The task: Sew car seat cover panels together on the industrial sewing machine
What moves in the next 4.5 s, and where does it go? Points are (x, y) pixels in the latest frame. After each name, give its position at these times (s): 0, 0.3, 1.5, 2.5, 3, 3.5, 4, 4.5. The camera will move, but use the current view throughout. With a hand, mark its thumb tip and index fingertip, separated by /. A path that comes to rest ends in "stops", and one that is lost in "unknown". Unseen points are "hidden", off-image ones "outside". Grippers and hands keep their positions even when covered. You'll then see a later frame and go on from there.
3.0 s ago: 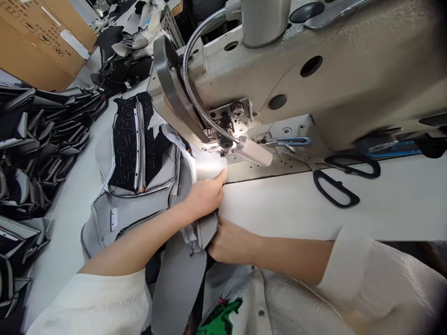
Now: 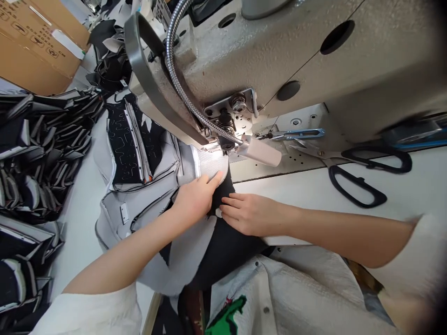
gray and black fabric seat cover: (162, 191) (165, 189) (161, 183) (160, 184) (160, 178) (158, 182) stops
left hand: (205, 190)/(219, 173) (214, 174)/(222, 161) (195, 179)/(214, 165) (220, 176)/(224, 165) (207, 184)/(220, 166) (218, 179)/(221, 156) stops
right hand: (233, 216)/(225, 214) (234, 200)/(221, 196) (224, 218)/(207, 213) (221, 208)/(206, 204) (225, 221)/(206, 219) stops

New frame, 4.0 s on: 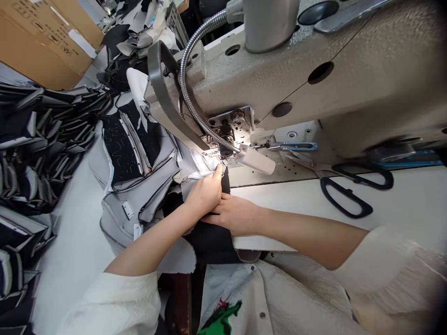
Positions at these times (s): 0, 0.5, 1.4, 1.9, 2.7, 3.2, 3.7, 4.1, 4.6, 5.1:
left hand: (216, 182)/(221, 164) (214, 183)/(220, 162) (210, 181)/(220, 160) (219, 175)/(225, 172) (217, 180)/(226, 178) (222, 178)/(225, 166) (221, 176)/(227, 165) (220, 180)/(222, 164) (219, 185)/(220, 171) unknown
right hand: (219, 224)/(201, 220) (221, 224)/(202, 221) (216, 224)/(201, 220) (214, 220)/(201, 213) (213, 218)/(203, 213) (225, 217)/(209, 216) (236, 167)/(227, 161) (233, 168)/(225, 162) (237, 200)/(227, 193) (227, 218)/(219, 214)

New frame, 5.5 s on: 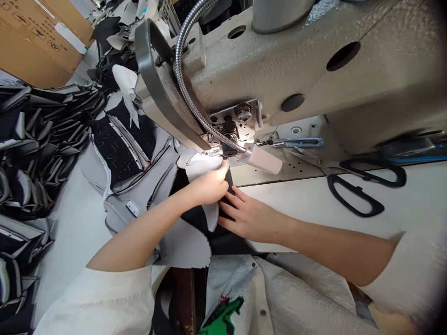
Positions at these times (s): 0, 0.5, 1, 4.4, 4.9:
gray and black fabric seat cover: (156, 182) (162, 181) (165, 180) (170, 166) (162, 177)
left hand: (221, 184)/(227, 162) (217, 196)/(224, 169) (221, 176)/(227, 170) (205, 179)/(205, 166) (207, 167)/(214, 164)
right hand: (232, 224)/(218, 219) (237, 250)/(214, 241) (233, 210)/(225, 205) (221, 175)/(224, 177) (243, 186)/(225, 178)

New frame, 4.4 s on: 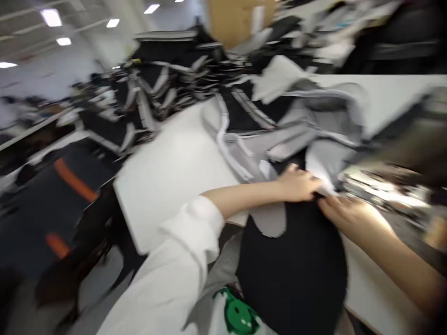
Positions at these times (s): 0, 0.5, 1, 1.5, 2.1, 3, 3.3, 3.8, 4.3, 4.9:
gray and black fabric seat cover: (283, 163) (279, 167) (289, 170) (288, 170) (273, 168) (240, 197) (245, 189) (256, 177) stops
left hand: (315, 197)/(317, 187) (319, 189)/(324, 191) (331, 195)/(334, 197) (331, 199)/(328, 201) (286, 167)/(293, 149) (261, 243)/(290, 235) (297, 196)/(306, 185) (306, 171)/(317, 177) (315, 189)/(329, 197) (317, 195)/(334, 201)
right hand: (331, 206)/(328, 209) (348, 233)/(328, 211) (321, 231)/(321, 200) (337, 223)/(325, 206) (332, 228)/(313, 213) unknown

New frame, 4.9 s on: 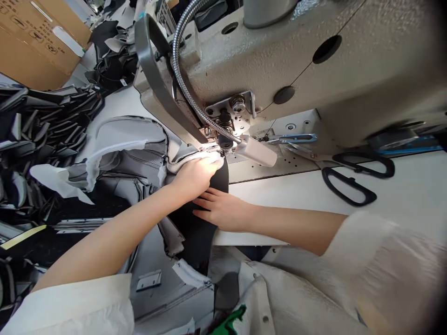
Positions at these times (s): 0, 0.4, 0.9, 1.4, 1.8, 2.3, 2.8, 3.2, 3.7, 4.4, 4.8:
gray and black fabric seat cover: (133, 209) (131, 210) (137, 208) (124, 224) (120, 228) (133, 216) (139, 218) (143, 217) (153, 214) (150, 219) (153, 218)
left hand: (202, 173)/(220, 164) (207, 177)/(223, 165) (217, 167)/(226, 161) (169, 191)/(168, 171) (181, 196)/(193, 190) (216, 214)/(228, 206) (199, 200)/(210, 181) (206, 189)/(215, 175) (217, 167)/(222, 165) (202, 209)/(208, 176) (199, 187)/(216, 173)
right hand: (207, 217)/(194, 212) (196, 210)/(187, 204) (201, 216)/(190, 207) (200, 216)/(189, 212) (216, 226)/(211, 222) (185, 185)/(185, 185) (218, 222)/(212, 220) (220, 219)/(211, 211) (223, 210)/(215, 198) (212, 254)/(213, 257) (219, 206)/(209, 199)

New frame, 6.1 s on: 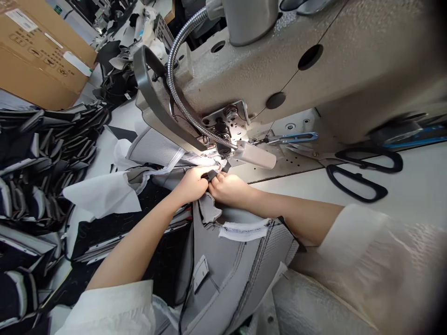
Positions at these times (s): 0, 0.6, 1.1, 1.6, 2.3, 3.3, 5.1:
gray and black fabric seat cover: (168, 223) (170, 225) (169, 225) (168, 223) (169, 224) (168, 226) (157, 237)
left hand: (204, 180)/(220, 169) (212, 181)/(225, 168) (214, 178)/(224, 167) (214, 175)/(224, 165) (215, 175)/(225, 164) (214, 180)/(219, 162) (137, 245)/(141, 249)
right hand: (214, 185)/(213, 186) (218, 201)/(208, 192) (215, 202)/(208, 198) unknown

